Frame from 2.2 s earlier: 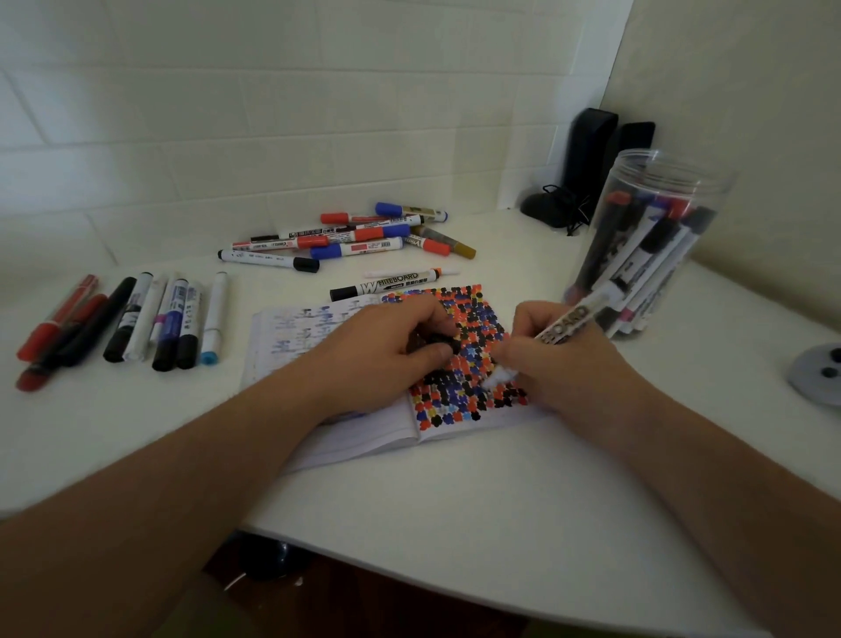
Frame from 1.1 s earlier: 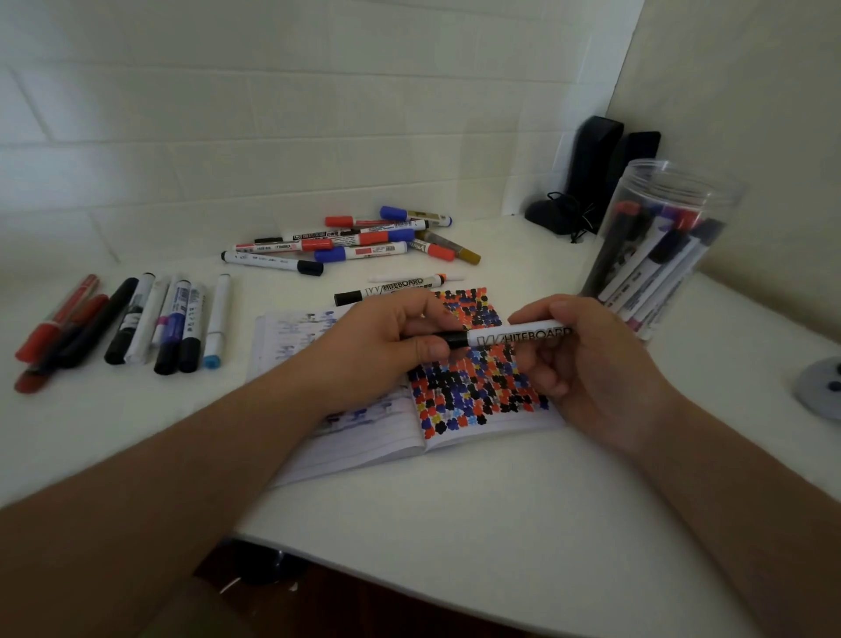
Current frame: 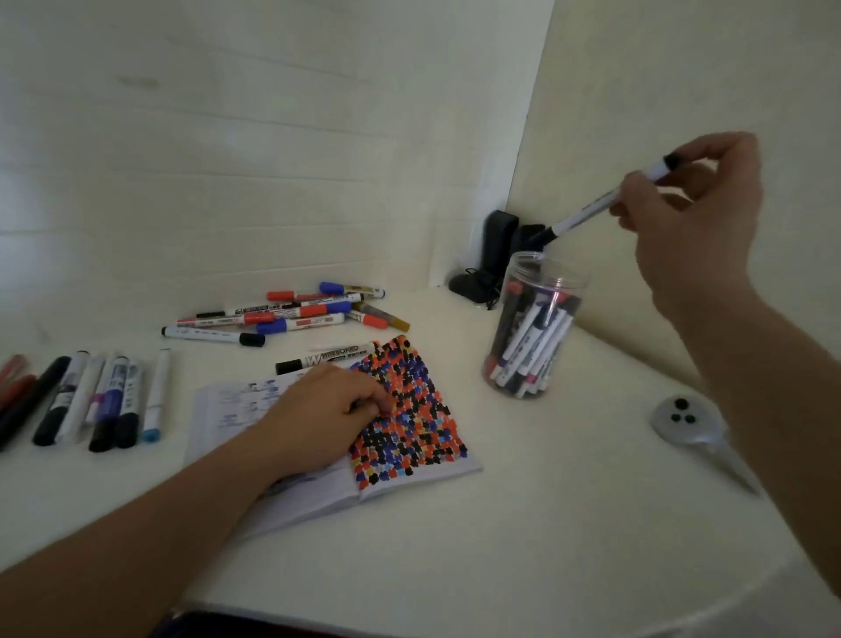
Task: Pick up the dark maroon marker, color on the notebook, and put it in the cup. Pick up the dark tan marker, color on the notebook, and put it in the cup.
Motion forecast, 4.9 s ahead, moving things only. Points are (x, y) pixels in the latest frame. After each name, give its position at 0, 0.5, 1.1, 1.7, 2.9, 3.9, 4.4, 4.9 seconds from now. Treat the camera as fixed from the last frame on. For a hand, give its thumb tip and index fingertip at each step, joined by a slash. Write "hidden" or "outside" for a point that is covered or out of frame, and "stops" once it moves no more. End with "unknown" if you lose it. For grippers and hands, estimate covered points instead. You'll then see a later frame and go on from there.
white marker with black cap: (607, 200) (551, 255) hidden hidden hidden hidden hidden hidden
white marker with black cap: (327, 357) (327, 357) (327, 355) (378, 369) (472, 357) (461, 402) stops
left hand: (379, 400)/(394, 404) (380, 407)/(392, 409) (311, 359)/(299, 337) (368, 375)/(364, 368) (374, 402)/(389, 390) (393, 454)/(398, 407) stops
right hand: (634, 178)/(682, 159) (566, 215)/(581, 206) (517, 263)/(517, 256) (373, 377)/(377, 344) (480, 354)/(462, 336) (415, 431)/(447, 431) stops

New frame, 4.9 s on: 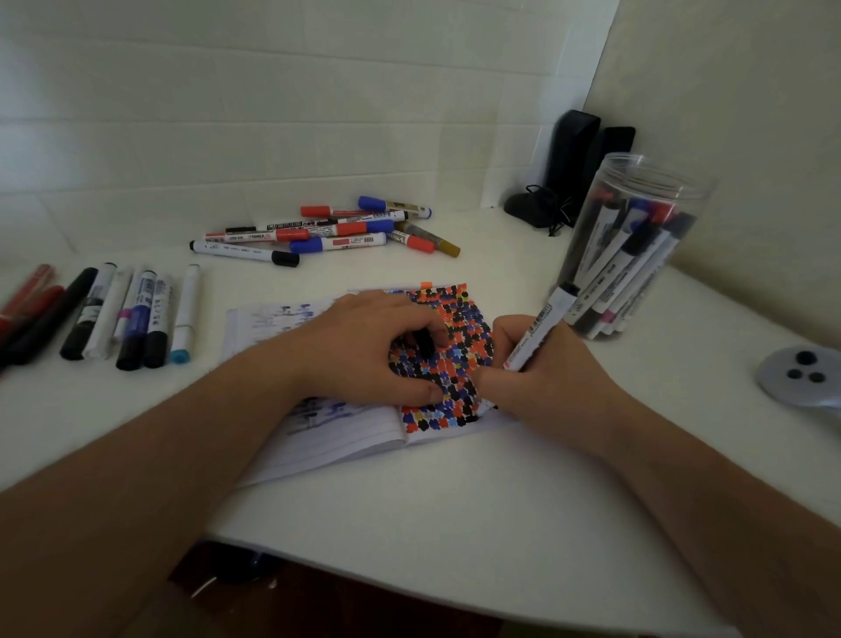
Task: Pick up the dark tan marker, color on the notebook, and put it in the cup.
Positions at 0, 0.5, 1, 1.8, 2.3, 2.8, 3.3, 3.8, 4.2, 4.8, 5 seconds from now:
white marker with black cap: (531, 342) (535, 341) (564, 317) (508, 315) (492, 314) (492, 310) (629, 187) (674, 136) hidden hidden hidden
left hand: (444, 393)/(445, 342) (447, 395)/(448, 344) (422, 331)/(433, 321) (421, 315)/(425, 313) (416, 318)/(416, 303) (426, 310)/(422, 302) (449, 345)/(457, 335) (441, 341)/(455, 340) (441, 340)/(454, 338) (383, 290)/(375, 253) (387, 286)/(374, 270)
right hand: (474, 376)/(517, 375) (474, 369)/(519, 372) (500, 319)/(510, 326) (511, 308)/(518, 318) (504, 315)/(496, 314) (500, 307)/(492, 312) (657, 149)/(744, 112) (673, 112)/(719, 81) (643, 136)/(645, 182) (486, 233)/(477, 236) (441, 312)/(429, 300)

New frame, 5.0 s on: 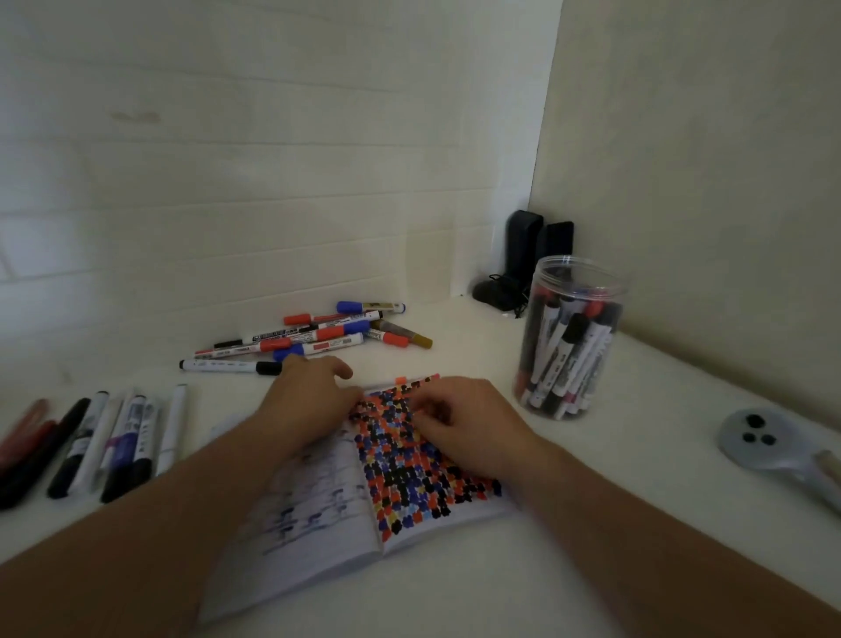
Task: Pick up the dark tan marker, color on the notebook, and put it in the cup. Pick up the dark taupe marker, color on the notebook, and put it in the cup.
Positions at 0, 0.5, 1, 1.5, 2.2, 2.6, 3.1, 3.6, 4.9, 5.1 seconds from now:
thin white pen with orange band: (381, 385) (418, 336) (397, 402) (440, 401) (515, 401) (501, 447) (498, 447) (498, 448) (504, 422) (474, 428)
left hand: (363, 387)/(352, 372) (384, 349)/(390, 364) (382, 377)/(398, 392) (398, 422)/(395, 427) (418, 455)/(423, 440) (420, 456)/(422, 442) (421, 455)/(423, 441) (420, 456)/(422, 442) (410, 428)/(422, 426) (409, 425)/(423, 426)
right hand: (413, 409)/(402, 398) (438, 342)/(430, 322) (404, 403)/(412, 420) (393, 430)/(410, 437) (470, 408)/(478, 425) (436, 473)/(474, 472) (455, 472)/(487, 477) (457, 474)/(488, 475) (469, 407)/(477, 428) (489, 405)/(455, 427)

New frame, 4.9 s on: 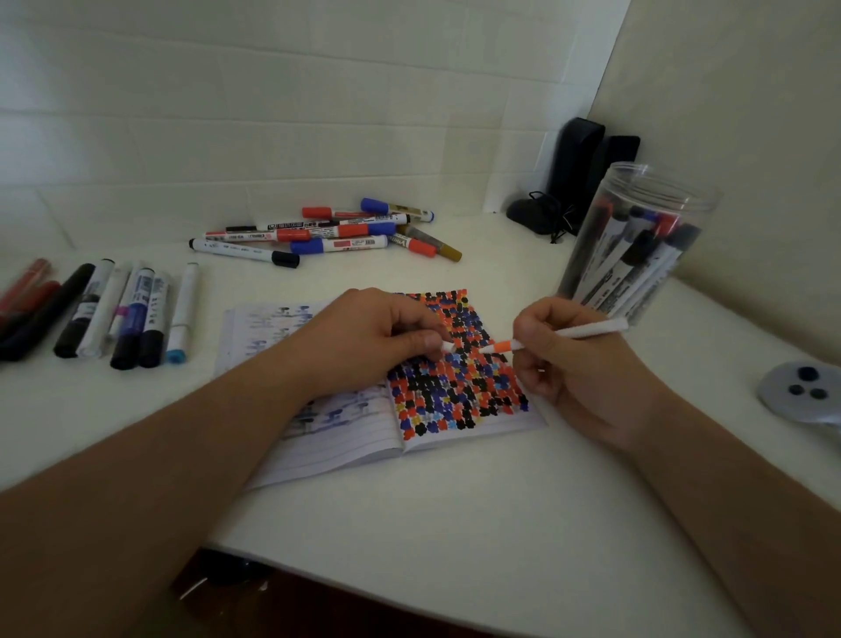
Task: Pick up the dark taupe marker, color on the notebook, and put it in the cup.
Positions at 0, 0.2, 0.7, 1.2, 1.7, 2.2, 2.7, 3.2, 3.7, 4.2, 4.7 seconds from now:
thin white pen with orange band: (555, 335) (516, 340) (492, 331) (490, 327) (562, 304) (712, 137) (647, 170) hidden hidden hidden hidden
white marker with black cap: (244, 251) (244, 251) (244, 251) (244, 251) (244, 251) (244, 251) (244, 251) (244, 251) (250, 251) (259, 231) (460, 291)
left hand: (439, 335)/(453, 334) (439, 332)/(453, 335) (436, 317)/(449, 326) (431, 318)/(441, 310) (425, 307)/(433, 296) (417, 314)/(425, 316) (415, 314)/(425, 315) (417, 317)/(424, 317) (258, 253)/(289, 243) (288, 234)/(292, 219) (469, 289)/(482, 279)
right hand: (513, 317)/(517, 342) (534, 319)/(494, 338) (520, 328)/(500, 330) (507, 325)/(488, 330) (555, 271)/(548, 263) (708, 123)/(774, 40) (650, 174)/(632, 157) (685, 195)/(665, 167) (448, 294)/(444, 273) (449, 298)/(440, 282) (459, 296)/(438, 236)

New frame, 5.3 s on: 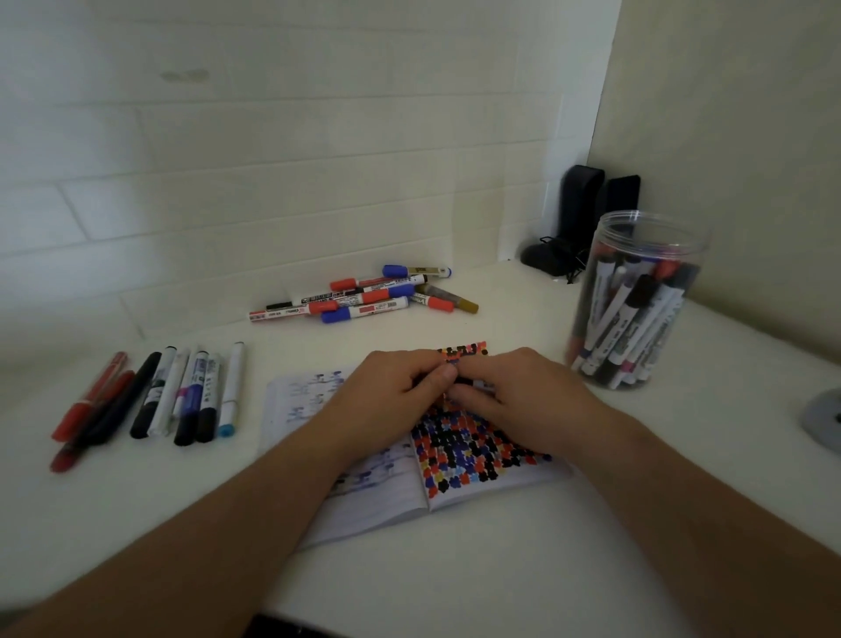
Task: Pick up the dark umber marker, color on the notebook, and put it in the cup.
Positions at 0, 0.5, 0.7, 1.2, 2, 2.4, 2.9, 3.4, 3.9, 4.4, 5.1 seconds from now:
white marker with black cap: (473, 383) (537, 356) (593, 272) (565, 393) (557, 411) (560, 410) (560, 409) (560, 409) (560, 381) (510, 388) (501, 385)
left hand: (451, 363)/(451, 392) (454, 371)/(448, 377) (455, 387)/(473, 377) (472, 437)/(483, 397) (472, 439)/(482, 400) (472, 440)/(482, 402) (472, 441)/(483, 403) (471, 440)/(482, 403) (445, 383)/(471, 355) (450, 389)/(474, 367) (460, 420)/(455, 405)
right hand: (452, 383)/(451, 383) (495, 337)/(519, 356) (575, 313)/(549, 258) (510, 401)/(537, 407) (521, 439)/(548, 435) (520, 437)/(548, 433) (519, 437)/(550, 435) (520, 433)/(552, 434) (530, 381)/(542, 380) (541, 371)/(498, 376) (528, 355)/(533, 368)

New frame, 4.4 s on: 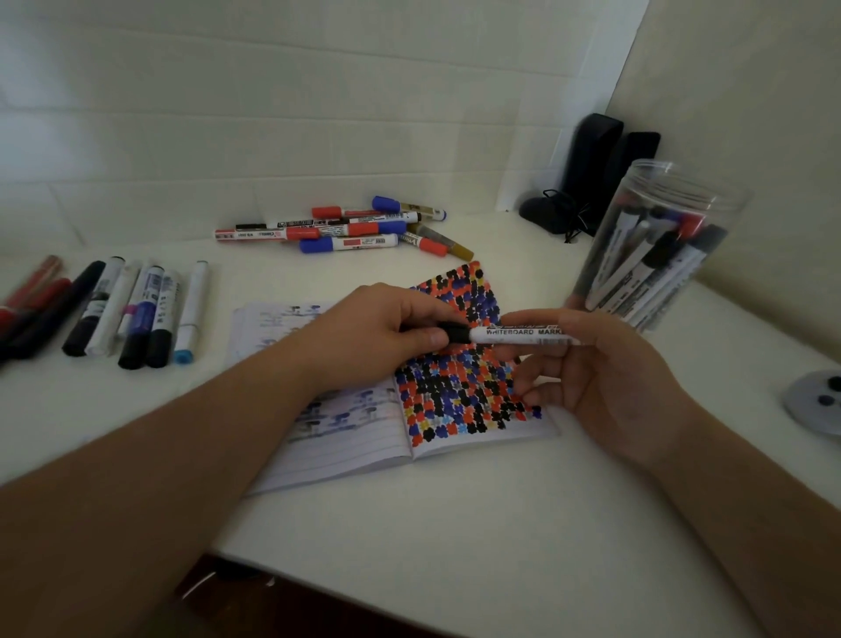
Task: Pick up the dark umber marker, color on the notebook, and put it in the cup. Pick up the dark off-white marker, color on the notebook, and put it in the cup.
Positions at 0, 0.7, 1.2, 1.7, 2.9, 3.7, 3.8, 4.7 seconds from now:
white marker with black cap: (523, 335) (512, 332) (565, 290) (764, 141) hidden hidden hidden hidden
white marker with red cap: (339, 230) (339, 230) (339, 230) (339, 230) (339, 230) (350, 219) (358, 228) (443, 316)
white marker with red cap: (267, 234) (267, 234) (267, 234) (267, 234) (267, 234) (355, 233) (353, 236) (333, 258)
white marker with blue cap: (350, 242) (350, 242) (350, 242) (350, 242) (350, 242) (372, 249) (384, 258) (384, 258)
white marker with blue cap: (388, 226) (388, 226) (388, 226) (388, 226) (388, 226) (393, 221) (390, 224) (363, 251)
left hand: (443, 335)/(471, 314) (451, 368)/(447, 352) (472, 353)/(464, 346) (474, 336)/(468, 335) (354, 256)/(368, 249) (371, 229)/(367, 215) (441, 221)/(436, 209) (439, 308)/(453, 288)
right hand: (549, 323)/(499, 325) (534, 305)/(536, 320) (580, 270)/(626, 235) (784, 105)/outside (445, 305)/(438, 285) (439, 295)/(430, 312) (441, 294)/(442, 253) (435, 319)/(444, 318)

